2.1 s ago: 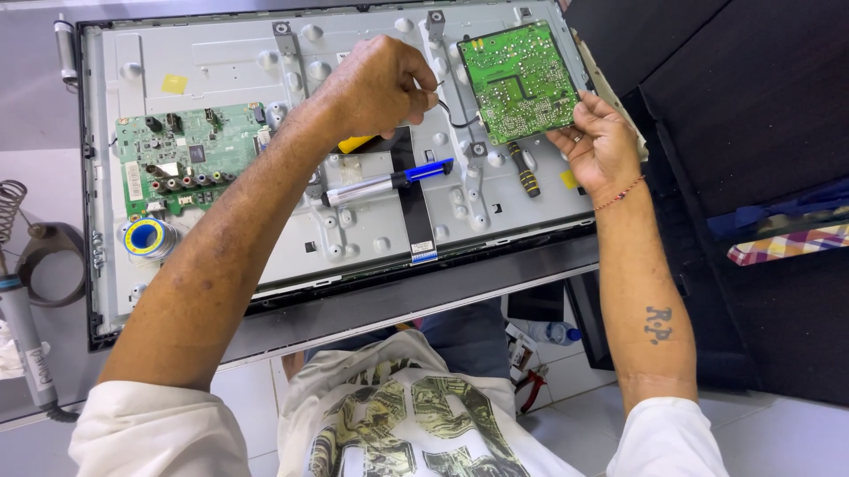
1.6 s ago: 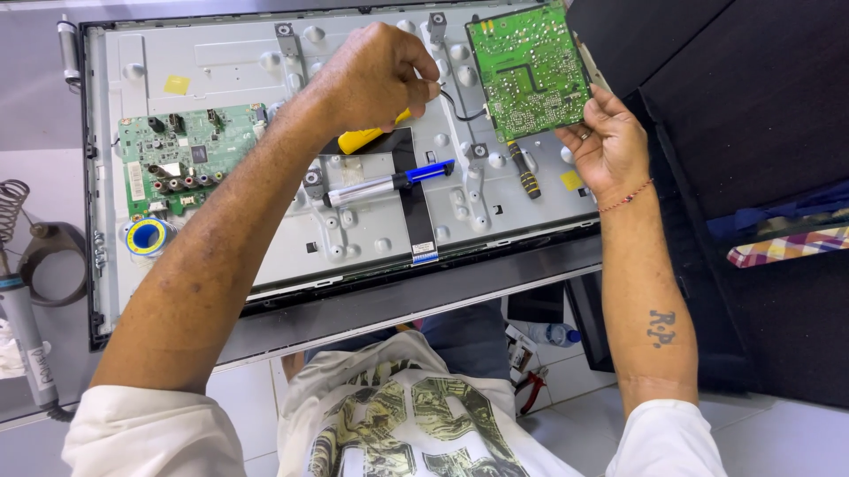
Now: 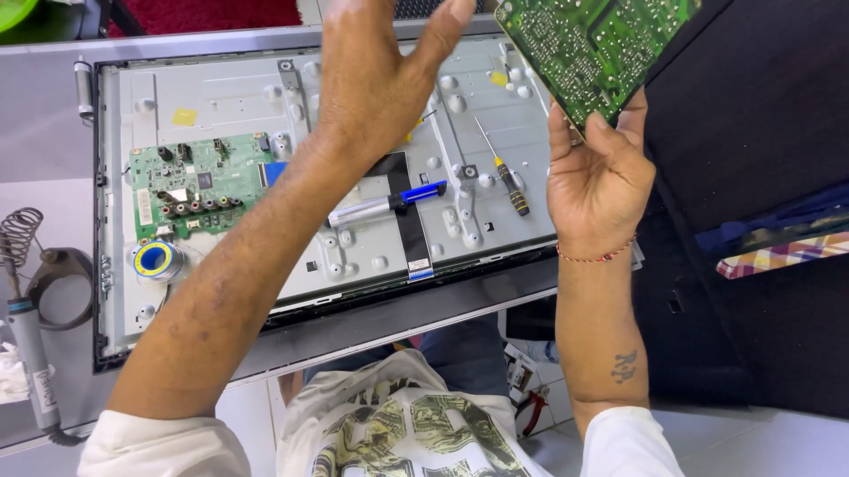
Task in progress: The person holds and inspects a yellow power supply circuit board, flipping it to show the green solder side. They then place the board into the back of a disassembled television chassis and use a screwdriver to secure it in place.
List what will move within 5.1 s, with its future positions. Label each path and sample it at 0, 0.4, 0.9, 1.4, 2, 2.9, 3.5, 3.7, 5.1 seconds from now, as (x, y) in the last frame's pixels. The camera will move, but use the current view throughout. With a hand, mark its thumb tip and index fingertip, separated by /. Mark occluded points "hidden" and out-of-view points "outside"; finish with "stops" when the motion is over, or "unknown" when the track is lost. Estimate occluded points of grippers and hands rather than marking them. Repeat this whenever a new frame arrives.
yellow and green power supply circuit board with cable: (597, 40) (578, 42) (561, 113) (551, 113) (519, 120) (528, 191) (504, 174) (516, 175) (537, 75)
left hand: (475, 5)/outside (512, 42)/(517, 58) (511, 39)/(507, 64) (497, 57)/(499, 73) (476, 87)/(462, 95) (490, 156)/(485, 124) (459, 141)/(450, 140) (474, 143)/(468, 137) (470, 129)/(448, 109)
right hand: (587, 122)/(632, 71) (564, 124)/(608, 71) (685, 165)/(609, 126) (582, 179)/(582, 166) (671, 131)/(605, 109) (609, 66)/(600, 48) (738, 36)/(751, 11) (676, 22)/outside (666, 141)/(630, 96)

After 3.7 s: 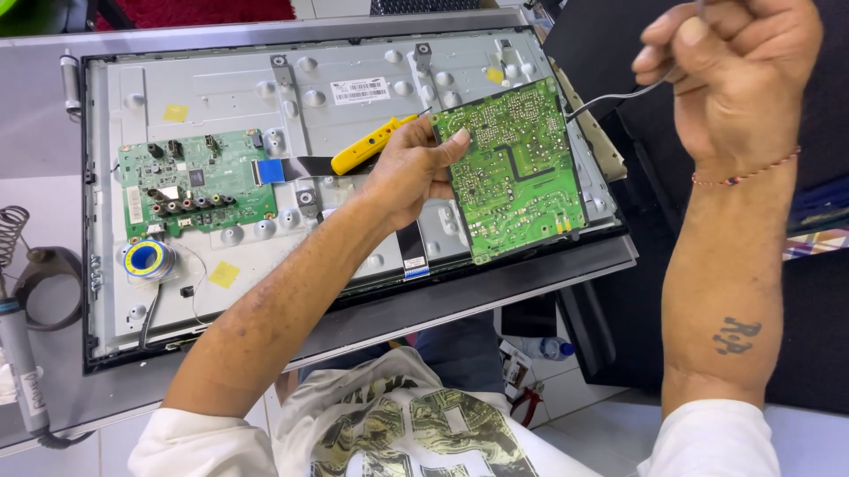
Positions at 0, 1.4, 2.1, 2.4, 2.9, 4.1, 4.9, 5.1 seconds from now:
yellow and green power supply circuit board with cable: (511, 172) (531, 72) (544, 53) (546, 57) (545, 40) (527, 64) (546, 49) (555, 37)
left hand: (468, 141)/(463, 134) (464, 127)/(442, 106) (446, 71)/(512, 63) outside/(503, 5) outside (466, 36)/(468, 33) (483, 38)/(485, 41) (460, 37)/(482, 59)
right hand: (668, 19)/outside (659, 138)/(623, 93) (615, 88)/(584, 52) (628, 68)/(583, 31) (661, 25)/(591, 19) (617, 69)/(586, 66) (575, 72)/(563, 52) (588, 63)/(583, 45)

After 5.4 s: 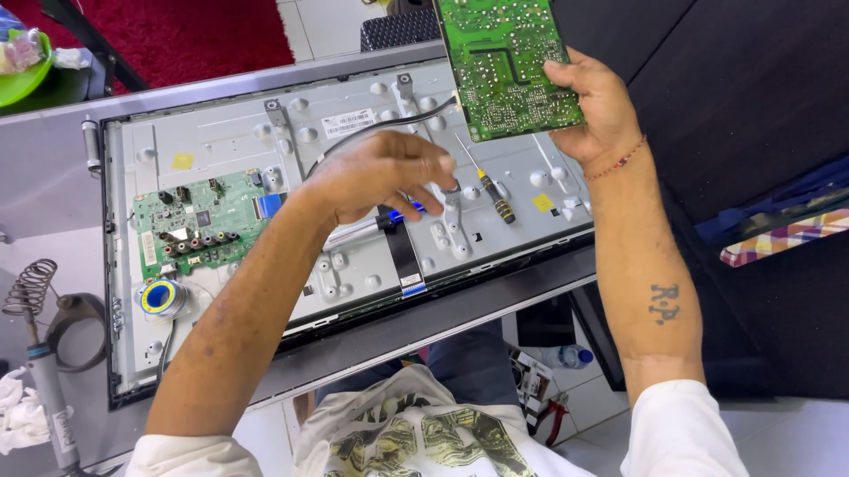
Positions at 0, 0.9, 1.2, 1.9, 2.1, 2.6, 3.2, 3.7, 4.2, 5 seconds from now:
yellow and green power supply circuit board with cable: (507, 60) (505, 97) (483, 104) (498, 126) (495, 130) (499, 133) (523, 126) (510, 144) (504, 140) (484, 138)
left hand: (451, 166)/(451, 158) (449, 98)/(446, 103) (436, 114)/(435, 116) (459, 148)/(457, 156) (457, 148)/(452, 160) (457, 146)/(457, 157) (514, 192)/(525, 196) (515, 189)/(536, 211) (520, 193)/(531, 202) (520, 184)/(533, 191)
right hand: (547, 67)/(535, 52) (592, 30)/(556, 42) (537, 100)/(532, 78) (526, 101)/(529, 87) (523, 108)/(526, 92) (535, 111)/(532, 99) (514, 67)/(508, 56) (485, 86)/(476, 89) (483, 92)/(474, 86) (469, 98)/(458, 96)

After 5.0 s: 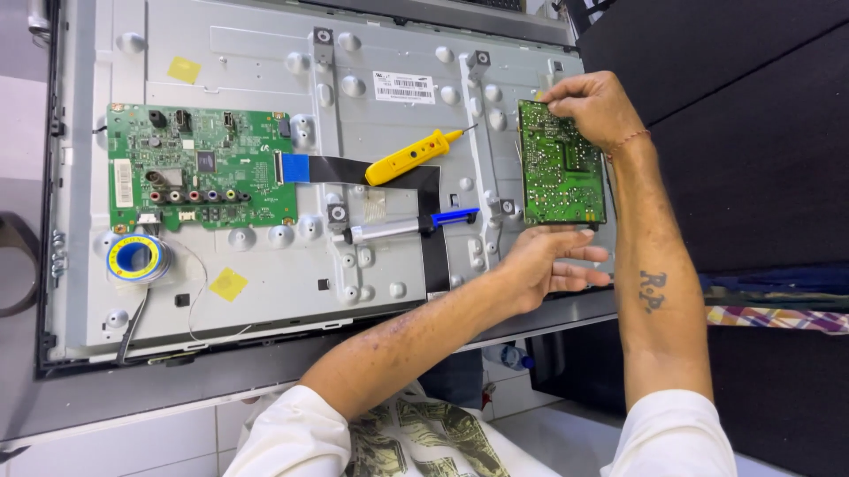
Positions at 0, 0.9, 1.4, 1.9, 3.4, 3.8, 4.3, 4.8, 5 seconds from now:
yellow and green power supply circuit board with cable: (561, 163) (680, 113) (610, 137) (559, 20) (520, 63) (519, 86) (530, 107) (537, 114) (569, 117)
left hand: (596, 235)/(594, 237) (630, 60)/(606, 71) (603, 51)/(582, 64) outside (490, 47)/(463, 39) (488, 104)/(472, 90) (516, 146)/(510, 102) (539, 151)/(526, 103) (617, 173)/(570, 102)
right hand: (552, 108)/(541, 102) (744, 157)/(735, 125) (623, 202)/(637, 188) (623, 120)/(628, 102) (563, 103)/(563, 93) (564, 95)/(566, 86) (569, 88)/(571, 74) stops

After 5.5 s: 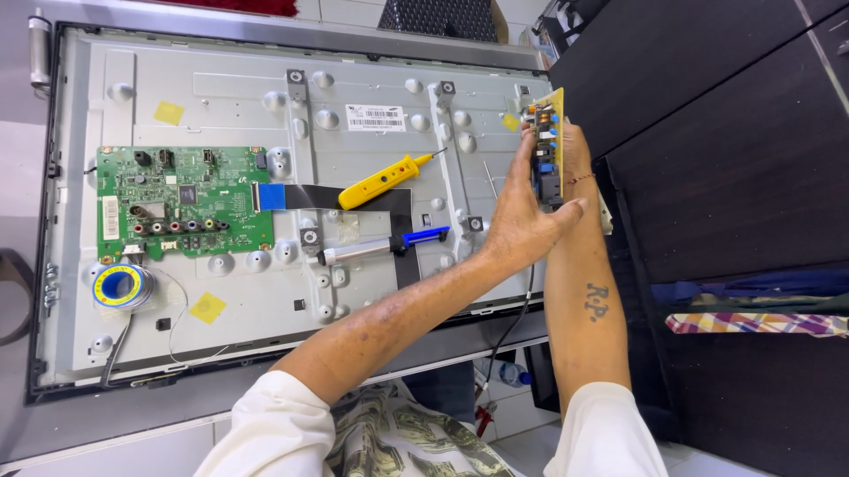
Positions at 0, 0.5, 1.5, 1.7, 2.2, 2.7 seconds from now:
yellow and green power supply circuit board with cable: (548, 148) (509, 150) (499, 144) (500, 144) (478, 131) (499, 150)
left hand: (585, 203)/(529, 128) (492, 138)/(484, 137) (476, 137)/(472, 131) (481, 118)/(465, 127) (451, 108)/(433, 115) (469, 122)/(465, 131)
right hand: (535, 114)/(533, 110) (549, 119)/(548, 111) (542, 116)/(542, 104) (548, 117)/(544, 106) (561, 105)/(556, 103) (537, 123)/(537, 112)

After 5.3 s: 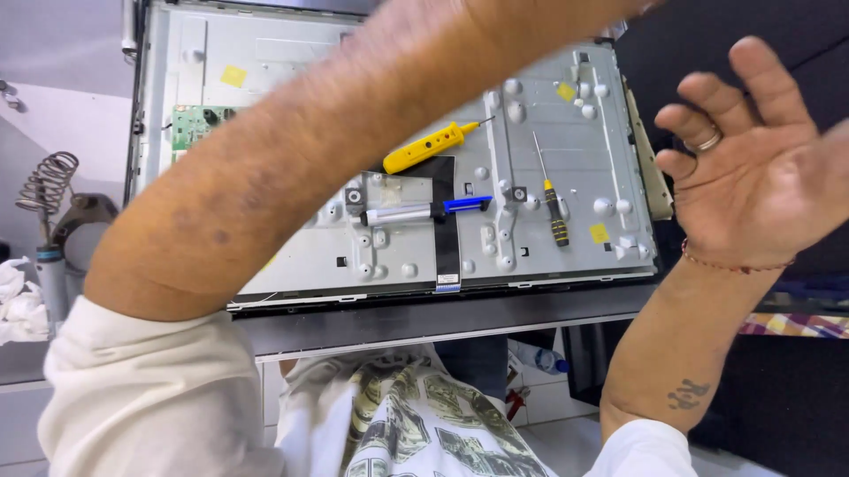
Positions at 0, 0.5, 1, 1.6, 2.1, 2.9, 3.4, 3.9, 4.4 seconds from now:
yellow and green power supply circuit board with cable: hidden (639, 141) (610, 154) (597, 148) (587, 159) (604, 117) (616, 88) (594, 124) (578, 154)
screwdriver with yellow and black handle: (550, 196) (550, 196) (550, 196) (550, 196) (550, 196) (550, 196) (550, 194) (704, 223) (652, 194)
right hand: outside/(742, 51) (678, 151)/(649, 102) (648, 138)/(642, 123) (633, 134)/(628, 115) (618, 143)/(616, 115) (670, 117)/(647, 117) (541, 194)/(549, 192) (702, 219)/(697, 217) (620, 191)/(619, 189)

